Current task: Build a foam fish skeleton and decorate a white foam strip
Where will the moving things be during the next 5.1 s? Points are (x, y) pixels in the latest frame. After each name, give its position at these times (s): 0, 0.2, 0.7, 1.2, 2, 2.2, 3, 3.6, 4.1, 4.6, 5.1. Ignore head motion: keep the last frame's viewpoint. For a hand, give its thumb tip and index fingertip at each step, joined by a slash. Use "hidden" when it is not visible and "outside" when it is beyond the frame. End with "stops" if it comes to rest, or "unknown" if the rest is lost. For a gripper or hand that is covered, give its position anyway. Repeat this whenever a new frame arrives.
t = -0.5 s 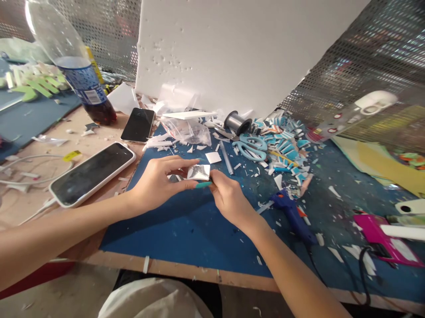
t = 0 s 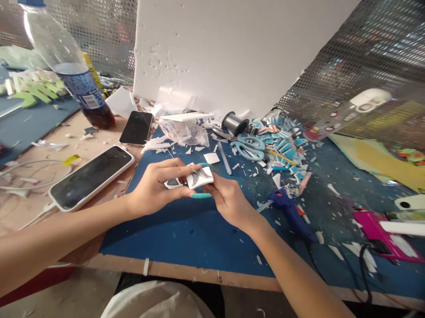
left hand: (199, 193)/(205, 169) (199, 195)/(205, 170) (198, 195)/(207, 172) (198, 195)/(208, 172) (198, 195)/(208, 171) (199, 193)/(205, 168) (196, 183)/(197, 167) (198, 186)/(202, 168) (201, 190)/(205, 172) (200, 192)/(203, 179) (197, 190)/(202, 172)
right hand: (207, 184)/(201, 190) (206, 184)/(198, 191) (205, 184)/(195, 190) (205, 186)/(193, 189) (210, 190)/(194, 189) (212, 189)/(196, 185) (209, 185)/(198, 188) (206, 187)/(191, 184) (205, 188)/(193, 189) stops

